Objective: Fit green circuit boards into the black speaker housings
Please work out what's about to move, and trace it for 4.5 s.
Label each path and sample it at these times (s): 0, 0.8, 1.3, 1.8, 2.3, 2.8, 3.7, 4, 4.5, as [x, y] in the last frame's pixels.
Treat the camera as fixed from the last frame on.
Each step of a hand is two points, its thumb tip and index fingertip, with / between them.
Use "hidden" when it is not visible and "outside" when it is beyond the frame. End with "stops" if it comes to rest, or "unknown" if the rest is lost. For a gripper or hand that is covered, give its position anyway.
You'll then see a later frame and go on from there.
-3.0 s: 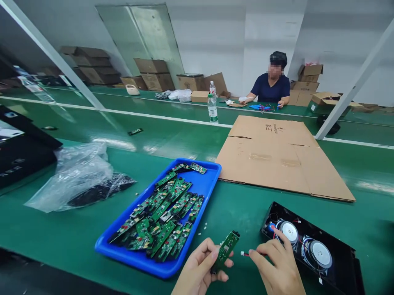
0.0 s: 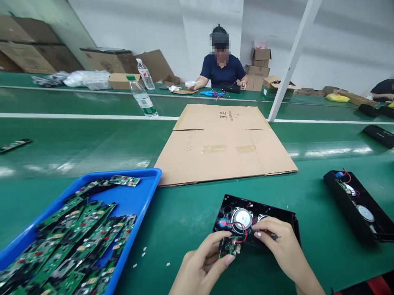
green circuit board: [230, 247] [240, 229] [240, 229] [240, 231] [239, 236] [238, 235] [244, 227] [244, 223] [246, 227]
left hand: [233, 249]/[233, 235] [242, 233]/[240, 222] [241, 232]/[240, 221] [242, 234]/[243, 224] [240, 241]/[250, 234] [237, 238]/[239, 229] [246, 232]/[244, 223] [245, 231]/[240, 224] [246, 234]/[243, 229]
right hand: [257, 229]/[250, 234] [255, 229]/[249, 235] [257, 229]/[249, 230] [253, 231]/[249, 244] [250, 235]/[243, 230] [255, 227]/[247, 221] [265, 236]/[263, 239] [263, 225]/[258, 229] [260, 221]/[257, 232]

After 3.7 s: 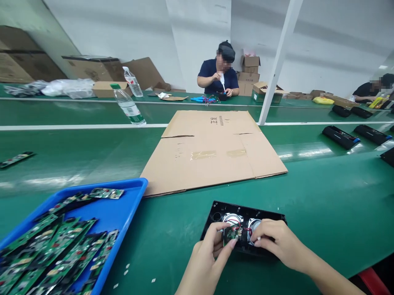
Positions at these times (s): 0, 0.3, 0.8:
right hand: [254, 241]/[252, 244] [253, 230]/[247, 234] [249, 226]/[247, 237]

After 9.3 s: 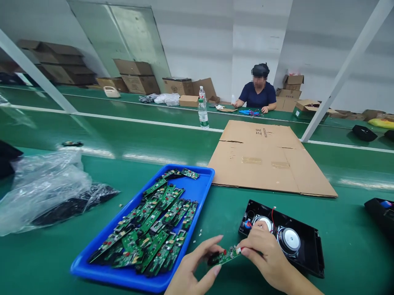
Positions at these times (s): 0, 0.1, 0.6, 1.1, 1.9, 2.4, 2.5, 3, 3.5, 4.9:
green circuit board: [224, 256] [226, 252] [227, 247] [233, 253] [238, 248] [253, 244] [254, 238] [260, 230] [261, 235] [257, 238]
right hand: [242, 248]/[237, 254] [243, 245]/[237, 253] [243, 248]/[237, 254] [246, 246]/[239, 251] [258, 233]/[251, 234] [273, 239]/[263, 247] [273, 233]/[266, 237] [275, 229]/[270, 235] [272, 236]/[271, 243] [263, 238]/[266, 239]

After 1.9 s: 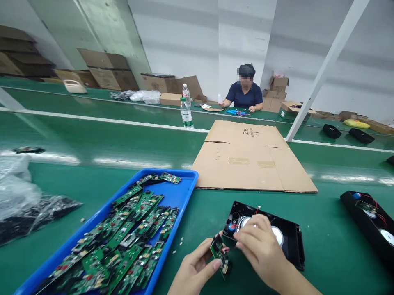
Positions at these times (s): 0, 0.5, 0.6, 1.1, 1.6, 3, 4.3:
green circuit board: [220, 254] [235, 248] [236, 242] [244, 233] [245, 237] [241, 241] [248, 233]
left hand: [224, 258]/[226, 238] [241, 251]/[235, 235] [243, 245]/[235, 231] [249, 236]/[240, 227] [251, 243]/[247, 233] [251, 241]/[251, 237] [255, 239]/[246, 234]
right hand: [241, 236]/[234, 237] [258, 239]/[248, 249] [257, 234]/[251, 238] [260, 229]/[255, 235] [257, 236]/[256, 244] [248, 240]/[251, 240] [257, 227]/[258, 236]

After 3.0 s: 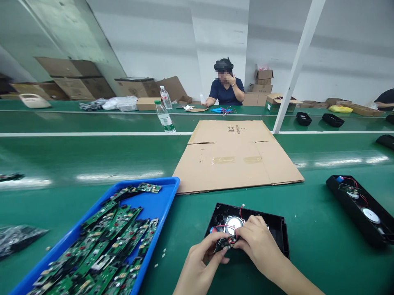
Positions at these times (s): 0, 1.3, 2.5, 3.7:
green circuit board: [224, 243] [230, 234] [228, 232] [227, 238]
left hand: [230, 243]/[232, 238] [235, 240]/[227, 235] [233, 233]/[225, 229] [227, 241]/[232, 240]
right hand: [234, 239]/[236, 239] [240, 226]/[242, 235] [245, 229]/[238, 236] [237, 236]/[233, 235]

